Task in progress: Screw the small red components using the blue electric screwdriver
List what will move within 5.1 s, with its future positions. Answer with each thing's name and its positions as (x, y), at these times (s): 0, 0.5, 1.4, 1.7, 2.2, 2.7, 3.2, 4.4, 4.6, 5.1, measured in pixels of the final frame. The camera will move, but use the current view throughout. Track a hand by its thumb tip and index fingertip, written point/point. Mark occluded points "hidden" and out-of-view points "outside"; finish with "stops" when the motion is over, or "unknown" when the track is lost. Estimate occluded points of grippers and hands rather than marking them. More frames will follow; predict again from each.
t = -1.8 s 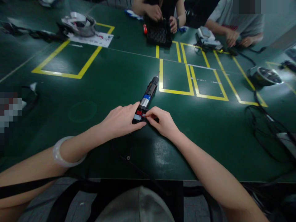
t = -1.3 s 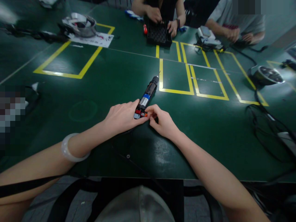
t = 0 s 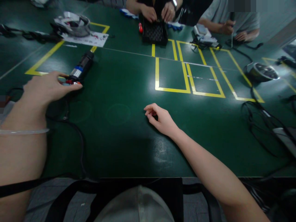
black and blue electric screwdriver: (80, 70) (75, 69) (75, 69) (75, 69) (75, 69) (75, 69) (78, 69) (139, 99) stops
small red switch component: (76, 83) (76, 84) (135, 117) (136, 120) (137, 119) (142, 115) (143, 114) (140, 117) (140, 116) (137, 116)
left hand: (85, 85)/(67, 79) (88, 84)/(74, 80) (138, 121)/(135, 117) (138, 123)/(135, 121) (137, 121)/(136, 120) (129, 113)/(129, 105) (81, 86)/(68, 81) (137, 120)/(130, 110) stops
right hand: (150, 116)/(145, 112) (149, 116)/(144, 112) (139, 122)/(140, 117) (138, 124)/(140, 119) (140, 124)/(140, 119) (143, 119)/(144, 115) (144, 118)/(143, 113) (142, 121)/(143, 118) (141, 120)/(141, 117) (141, 119)/(138, 120)

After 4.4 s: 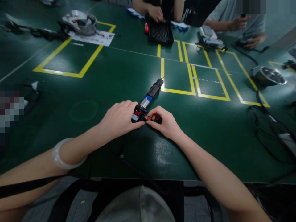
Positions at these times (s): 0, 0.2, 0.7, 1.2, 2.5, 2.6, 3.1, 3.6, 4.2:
black and blue electric screwdriver: (148, 101) (148, 101) (148, 100) (148, 100) (93, 69) (89, 68) stops
small red switch component: (147, 118) (146, 117) (143, 117) (144, 116) (92, 83) (88, 81) (88, 82) (88, 77) (143, 119)
left hand: (143, 121)/(136, 110) (143, 121)/(136, 111) (143, 122)/(136, 110) (144, 120)/(136, 110) (98, 85)/(79, 79) (96, 84)/(76, 78) (95, 86)/(82, 79) (96, 81)/(85, 78) (148, 123)/(140, 118)
right hand: (148, 122)/(149, 119) (147, 121)/(148, 118) (147, 120)/(144, 121) (148, 118)/(147, 119) (153, 118)/(153, 119) (152, 118)/(153, 120) (153, 118)/(152, 120) (152, 118)/(152, 120) (146, 120)/(146, 117)

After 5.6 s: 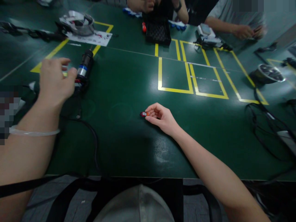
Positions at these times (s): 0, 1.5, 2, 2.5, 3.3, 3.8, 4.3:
black and blue electric screwdriver: (83, 68) (137, 93) (141, 97) (141, 97) (141, 95) (105, 76) (79, 68)
small red switch component: (144, 114) (145, 113) (143, 114) (141, 113) (138, 112) (103, 90) (77, 82)
right hand: (145, 119)/(147, 113) (145, 117)/(147, 114) (144, 118)/(146, 115) (145, 116)/(145, 114) (151, 118)/(146, 114) (153, 116)/(150, 113) (153, 116)/(149, 114)

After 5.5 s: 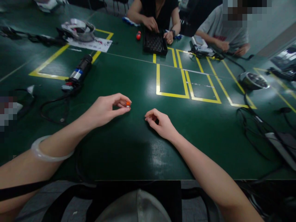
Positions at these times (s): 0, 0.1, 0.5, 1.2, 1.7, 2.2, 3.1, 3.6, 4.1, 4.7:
black and blue electric screwdriver: (78, 73) (78, 73) (78, 73) (78, 73) (76, 71) (100, 81) (144, 100) stops
small red switch component: (128, 104) (135, 113) (140, 122) (143, 120) (143, 120) (143, 120) (144, 117) stops
left hand: (130, 110)/(129, 104) (137, 118)/(135, 114) (139, 124)/(137, 124) (88, 88)/(63, 77) (85, 89)/(70, 82) unknown
right hand: (148, 120)/(146, 119) (146, 121)/(145, 120) (140, 125)/(142, 123) (146, 124)/(145, 120) (145, 124)/(144, 120) (145, 123)/(144, 120) (147, 120)/(146, 118) (144, 119)/(143, 120) (146, 120)/(143, 118) (149, 119)/(144, 114)

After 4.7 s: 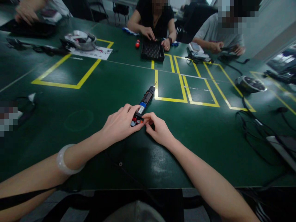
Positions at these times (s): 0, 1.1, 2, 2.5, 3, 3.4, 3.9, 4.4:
black and blue electric screwdriver: (142, 105) (78, 79) (71, 76) (71, 76) (71, 76) (71, 76) (78, 79) (84, 81)
small red switch component: (140, 121) (75, 92) (64, 82) (133, 120) (138, 126) (140, 125) (141, 124) (142, 123)
left hand: (142, 122)/(139, 108) (82, 89)/(71, 81) (72, 83)/(67, 82) (135, 123)/(135, 120) (137, 131)/(137, 122) (82, 90)/(62, 80) unknown
right hand: (147, 125)/(142, 120) (150, 124)/(145, 120) (149, 124)/(144, 121) (141, 127)/(141, 122) (139, 131)/(140, 126) (141, 129)/(141, 124) (143, 128)/(143, 123) (143, 127)/(144, 123)

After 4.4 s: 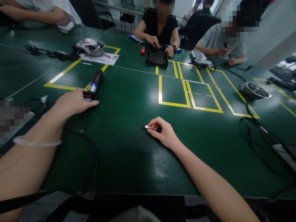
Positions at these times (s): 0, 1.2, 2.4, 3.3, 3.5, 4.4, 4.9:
black and blue electric screwdriver: (93, 86) (146, 110) (139, 103) (86, 82) stops
small red switch component: (147, 127) (143, 126) (133, 118) (82, 93) (83, 95) (136, 118) (143, 131)
left hand: (101, 101)/(85, 94) (145, 131)/(139, 120) (136, 120)/(127, 108) (88, 94)/(77, 86) (90, 96)/(82, 94) (136, 121)/(137, 118) (142, 133)/(141, 131)
right hand: (148, 131)/(149, 127) (146, 129)/(145, 130) (151, 128)/(150, 129) (151, 129)/(148, 129) (151, 129)/(148, 129) (149, 129)/(147, 128) (144, 136)/(145, 132)

